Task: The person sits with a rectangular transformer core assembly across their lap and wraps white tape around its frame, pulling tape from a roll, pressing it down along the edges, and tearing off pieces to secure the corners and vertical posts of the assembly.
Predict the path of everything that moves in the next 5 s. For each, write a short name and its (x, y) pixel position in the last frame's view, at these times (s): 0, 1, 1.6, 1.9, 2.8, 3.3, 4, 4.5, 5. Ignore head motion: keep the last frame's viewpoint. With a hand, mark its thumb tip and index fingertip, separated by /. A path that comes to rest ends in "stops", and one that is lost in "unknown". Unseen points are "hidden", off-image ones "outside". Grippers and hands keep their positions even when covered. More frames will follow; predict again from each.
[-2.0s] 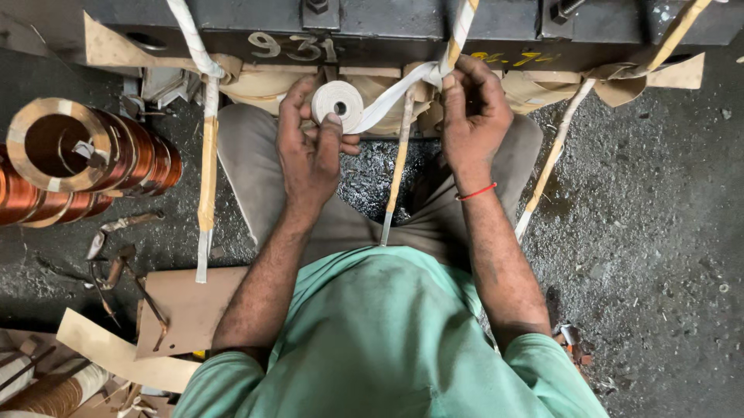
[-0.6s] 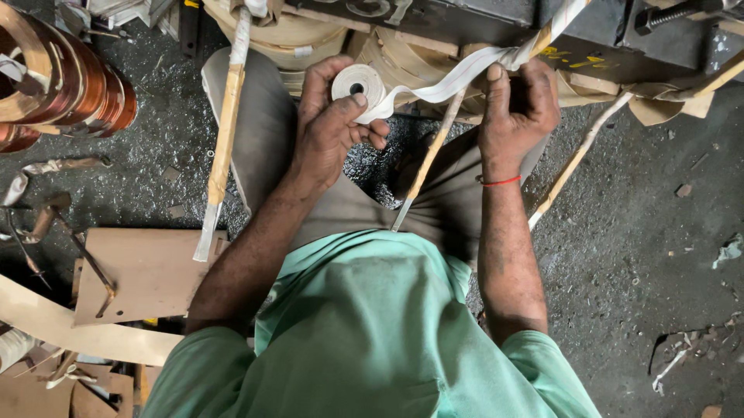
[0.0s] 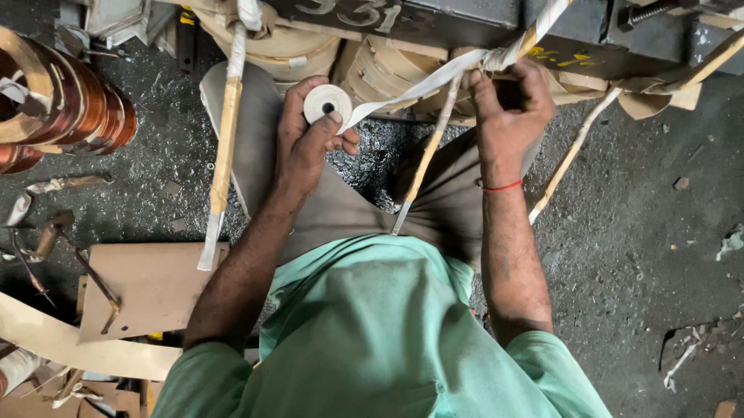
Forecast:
white cloth tape roll: (328, 108) (343, 84) (354, 80) (338, 102) (344, 225) (376, 238) (351, 252) (304, 236) (338, 246)
left hand: (334, 113)/(326, 81) (346, 87)/(343, 54) (356, 82)/(349, 56) (339, 104)/(336, 77) (350, 220)/(367, 212) (380, 240)/(395, 225) (341, 238)/(351, 236) (311, 229)/(316, 210) (347, 245)/(354, 224)
right hand: (480, 73)/(501, 61) (482, 87)/(499, 76) (485, 80)/(503, 84) (480, 75)/(501, 67) (433, 156)/(448, 129) (451, 74)/(462, 76) (448, 129)/(439, 155) (388, 230)/(399, 196) (373, 261)/(389, 228)

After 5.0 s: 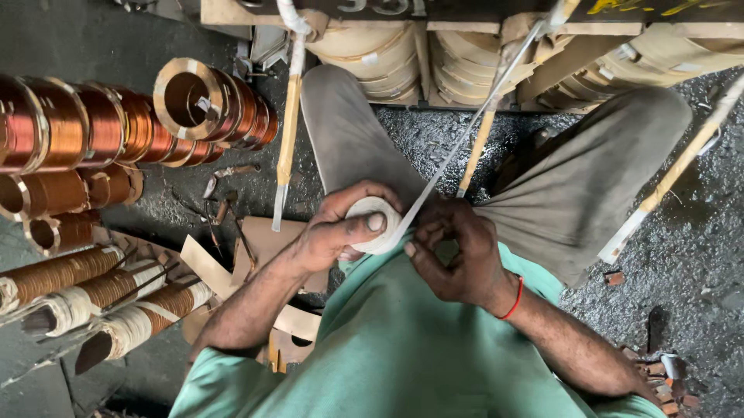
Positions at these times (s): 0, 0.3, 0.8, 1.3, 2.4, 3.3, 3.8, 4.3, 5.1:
white cloth tape roll: (372, 225) (410, 239) (605, 250) outside outside (455, 2) (448, 109) (505, 157) outside
left hand: (375, 224)/(395, 208) (410, 247)/(430, 217) (476, 129)/(479, 30) (554, 16)/outside outside (447, 0)/outside (443, 90)/(463, 81) (495, 167)/(515, 137) (573, 2)/outside
right hand: (412, 246)/(427, 213) (419, 258)/(457, 217) (625, 239)/(637, 226) outside outside (548, 42)/outside (486, 83)/(481, 47) (524, 133)/(554, 70) outside

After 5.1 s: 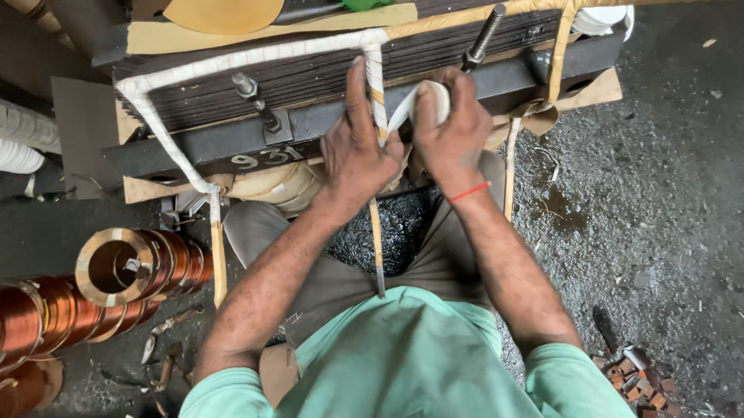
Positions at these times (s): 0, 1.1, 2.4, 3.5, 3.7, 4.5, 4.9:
white cloth tape roll: (430, 104) (366, 70) (446, 181) (373, 95) (359, 91) (367, 171) (438, 125)
left hand: (393, 133)/(350, 61) (370, 82)/(367, 49) (383, 189)/(386, 170) (379, 86)/(391, 69) (363, 83)/(353, 46) (355, 146)/(373, 141) (356, 119)/(361, 95)
right hand: (426, 83)/(441, 73) (390, 51)/(406, 46) (452, 163)/(436, 143) (396, 55)/(408, 56) (396, 45)/(407, 47) (394, 166)/(349, 132) (458, 128)/(432, 110)

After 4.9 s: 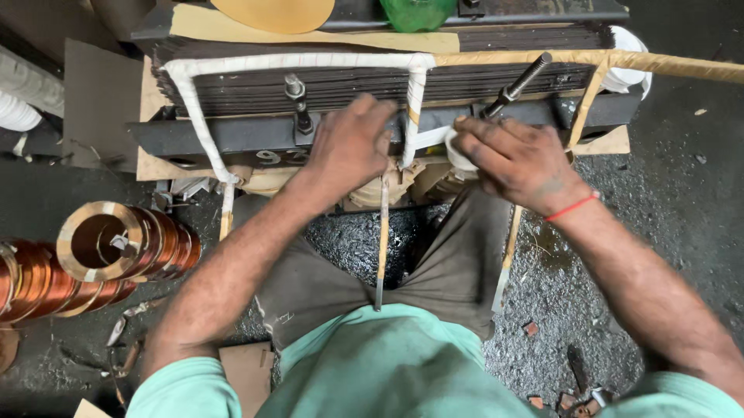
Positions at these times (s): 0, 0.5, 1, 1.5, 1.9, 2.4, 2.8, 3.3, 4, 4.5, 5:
white cloth tape roll: (463, 153) (428, 115) (427, 100) (412, 101) (401, 114) (338, 139) (379, 138) (450, 160) (427, 113) (410, 98) (408, 101)
left hand: (383, 134)/(391, 112) (400, 127)/(411, 100) (402, 121)/(417, 84) (387, 126)/(404, 85) (390, 121)/(383, 106) (363, 158)/(334, 135) (385, 159)/(368, 131) (456, 180)/(450, 120) (403, 126)/(416, 81) (398, 113)/(404, 81) (390, 108)/(381, 96)
right hand: (480, 159)/(461, 138) (443, 121)/(435, 76) (422, 127)/(421, 90) (427, 115)/(426, 88) (419, 109)/(428, 62) (434, 176)/(440, 153) (461, 213)/(483, 181) (432, 172)/(467, 108) (443, 129)/(431, 92) (429, 122)/(428, 79) (423, 136)/(424, 88)

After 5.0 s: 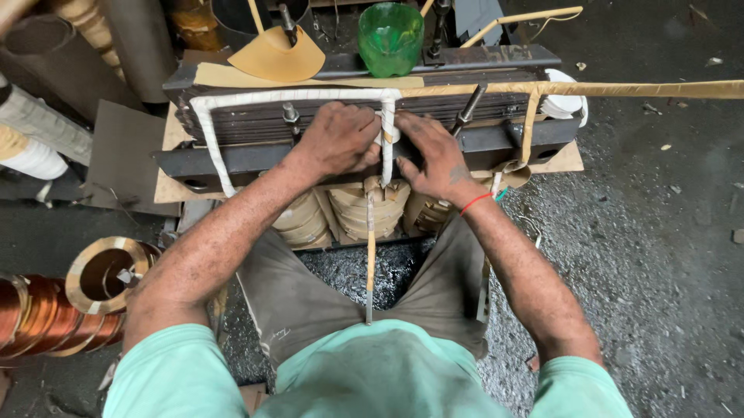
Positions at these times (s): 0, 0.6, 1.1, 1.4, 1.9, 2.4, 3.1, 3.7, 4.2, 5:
white cloth tape roll: (387, 135) (334, 147) (395, 152) (451, 170) (420, 140) (387, 134) (365, 150) (432, 153) (430, 133) (380, 127)
left hand: (373, 141)/(364, 132) (340, 154)/(335, 131) (401, 166)/(395, 139) (373, 154)/(371, 130) (400, 151)/(406, 130) (388, 141)/(383, 123) (366, 170)/(359, 140) (404, 151)/(399, 117) (396, 154)/(396, 141) (381, 138)/(370, 124)
right hand: (401, 163)/(398, 122) (407, 165)/(411, 108) (399, 170)/(391, 117) (458, 172)/(433, 162) (423, 151)/(406, 132) (411, 146)/(407, 106) (374, 165)/(353, 93) (441, 161)/(431, 133) (451, 156)/(420, 134) (408, 140)/(407, 121)

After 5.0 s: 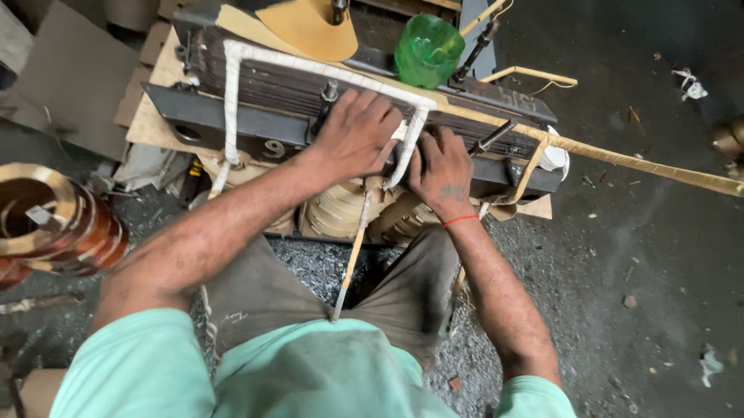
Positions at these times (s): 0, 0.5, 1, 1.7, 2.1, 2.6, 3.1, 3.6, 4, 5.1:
white cloth tape roll: (395, 132) (413, 145) (483, 154) (436, 144) (433, 141) (403, 122) (380, 123) (442, 161) (482, 157) hidden
left hand: (392, 143)/(387, 126) (407, 144)/(423, 122) (431, 120)/(436, 107) (407, 145)/(415, 133) (402, 133)/(410, 126) (398, 131)/(401, 111) (383, 133)/(396, 106) (469, 168)/(456, 148) (410, 101)/(416, 92) (397, 125)/(419, 104)
right hand: (416, 152)/(421, 134) (403, 157)/(443, 74) (468, 162)/(482, 129) (448, 158)/(424, 130) (444, 160)/(425, 125) (415, 137)/(426, 117) (414, 142)/(436, 109) (433, 147)/(452, 78) (482, 172)/(462, 150) (420, 141)/(419, 113)

